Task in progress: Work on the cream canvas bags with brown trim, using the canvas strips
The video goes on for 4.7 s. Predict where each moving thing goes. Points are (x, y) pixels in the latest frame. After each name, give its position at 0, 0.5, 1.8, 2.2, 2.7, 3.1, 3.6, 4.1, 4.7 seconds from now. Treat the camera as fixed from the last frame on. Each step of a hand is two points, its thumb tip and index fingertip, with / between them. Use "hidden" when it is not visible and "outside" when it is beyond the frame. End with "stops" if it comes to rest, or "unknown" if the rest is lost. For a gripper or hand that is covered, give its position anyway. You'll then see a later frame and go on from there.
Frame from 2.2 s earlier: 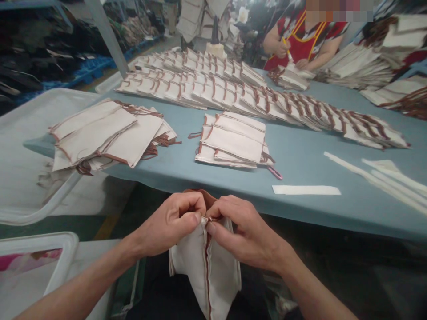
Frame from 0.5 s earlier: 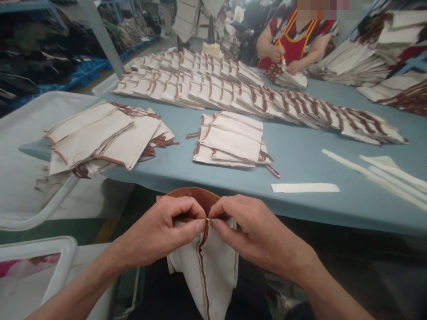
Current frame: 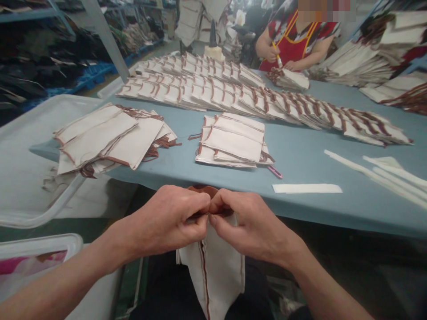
cream canvas bag with brown trim: (211, 264) (207, 262) (217, 258) (214, 258) (213, 264) (220, 265) (224, 248) (226, 245) (229, 255)
left hand: (194, 216)/(191, 225) (198, 212)/(196, 222) (200, 220)/(213, 223) (203, 220)/(193, 230) (201, 229)/(197, 231) (222, 229)/(196, 233) (199, 220)/(180, 236) unknown
right hand: (216, 215)/(213, 219) (213, 221)/(223, 222) (213, 218)/(217, 222) (222, 228)/(220, 232) (221, 225)/(216, 231) (224, 228)/(224, 233) (250, 196)/(250, 216) (255, 231)/(266, 222) (233, 231)/(243, 217)

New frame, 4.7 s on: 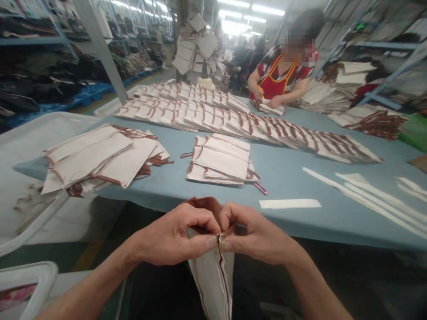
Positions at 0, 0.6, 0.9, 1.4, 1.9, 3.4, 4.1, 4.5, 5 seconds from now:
cream canvas bag with brown trim: (213, 271) (212, 269) (212, 267) (209, 272) (210, 268) (206, 271) (206, 275) (215, 260) (223, 249)
left hand: (219, 240)/(210, 250) (212, 242)/(210, 255) (215, 231)/(207, 251) (213, 242)/(209, 254) (201, 234)/(197, 247) (203, 241)/(192, 254) (206, 242)/(201, 252) (210, 233)/(207, 243) (218, 224)/(203, 239)
right hand: (217, 247)/(228, 234) (219, 244)/(225, 246) (216, 241)/(226, 244) (217, 240)/(222, 247) (216, 239)/(217, 243) (219, 248)/(220, 255) (216, 233)/(219, 247) (221, 222)/(222, 238) (226, 215)/(223, 227)

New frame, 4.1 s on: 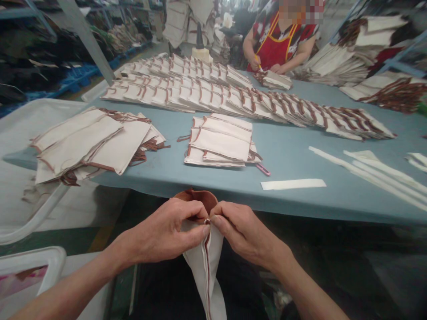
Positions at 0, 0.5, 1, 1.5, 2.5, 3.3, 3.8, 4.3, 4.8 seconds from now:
cream canvas bag with brown trim: (204, 258) (213, 243) (222, 232) (223, 227) (255, 221) stops
white canvas strip: (294, 184) (294, 184) (294, 184) (294, 184) (294, 184) (295, 180) (296, 181) (293, 180) (323, 179)
left hand: (204, 226)/(199, 236) (208, 217)/(204, 227) (216, 207)/(201, 223) (219, 207)/(209, 227) (259, 190)/(258, 199) (265, 191)/(269, 185) stops
right hand: (214, 216)/(218, 231) (220, 205)/(221, 221) (224, 198)/(222, 211) (228, 211)/(231, 200) (271, 183)/(270, 188) (278, 182)/(275, 189) (282, 180)/(284, 189) (319, 169)/(314, 176) (382, 157)/(372, 157)

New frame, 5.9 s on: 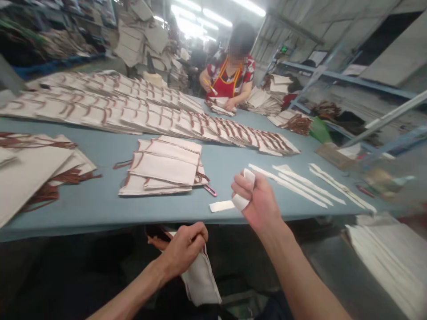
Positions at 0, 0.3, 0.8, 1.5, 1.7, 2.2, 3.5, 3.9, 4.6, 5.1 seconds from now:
cream canvas bag with brown trim: (195, 274) (179, 308) (161, 315) outside outside outside outside (118, 311) (114, 312) (113, 311)
white canvas strip: (244, 188) (194, 220) (178, 258) (133, 271) (128, 279) (124, 305) (125, 304) (154, 283) (142, 286) (139, 286)
left hand: (203, 239)/(203, 245) (189, 270)/(203, 253) (152, 255)/(161, 244) (130, 273)/(135, 274) (136, 279)/(137, 284) (138, 288)/(138, 298) (109, 311)/outside (126, 278)/(136, 298) (124, 272)/(121, 306) (126, 270)/(122, 303)
right hand: (244, 173)/(254, 183) (192, 187)/(204, 207) (184, 219)/(197, 240) (198, 229)/(202, 240) (145, 276)/(137, 266) (129, 293)/(114, 294) (137, 300)/(134, 316) (159, 280)/(158, 309) (137, 282)/(144, 307) (137, 275)/(143, 291)

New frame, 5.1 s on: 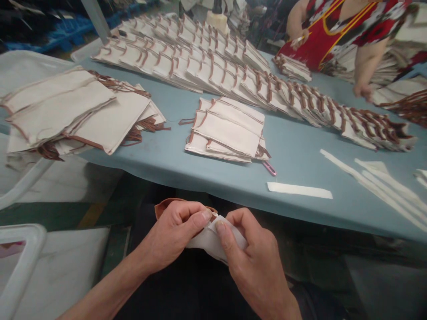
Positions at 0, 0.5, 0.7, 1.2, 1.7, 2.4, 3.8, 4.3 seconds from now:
cream canvas bag with brown trim: (204, 240) (203, 236) (203, 234) (203, 230) (201, 234) (194, 271) (185, 270) (173, 286)
white canvas strip: (219, 229) (222, 227) (222, 226) (218, 225) (213, 242) (210, 274) (201, 280) (193, 293)
left hand: (213, 213)/(207, 237) (212, 212)/(213, 231) (211, 212)/(207, 232) (207, 220)/(210, 225) (201, 223)/(208, 231) (187, 216)/(199, 232) (187, 224)/(176, 241) (210, 238)/(178, 243)
right hand: (222, 221)/(225, 235) (220, 218)/(223, 230) (217, 217)/(222, 230) (211, 214)/(218, 228) (208, 213)/(212, 229) (211, 212)/(201, 215) (213, 230)/(205, 239) (206, 236)/(206, 251)

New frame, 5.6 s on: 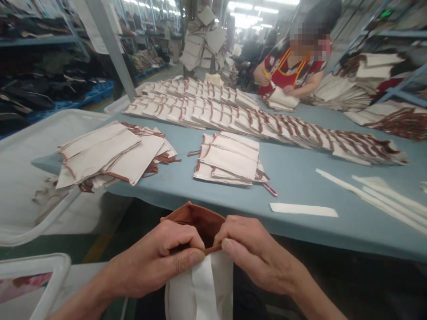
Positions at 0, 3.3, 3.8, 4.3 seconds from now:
cream canvas bag with brown trim: (197, 276) outside hidden hidden
cream canvas bag with brown trim: (99, 148) (99, 148) (92, 150) (3, 130)
left hand: (203, 252)/(189, 269) outside (108, 162)/(105, 157) outside

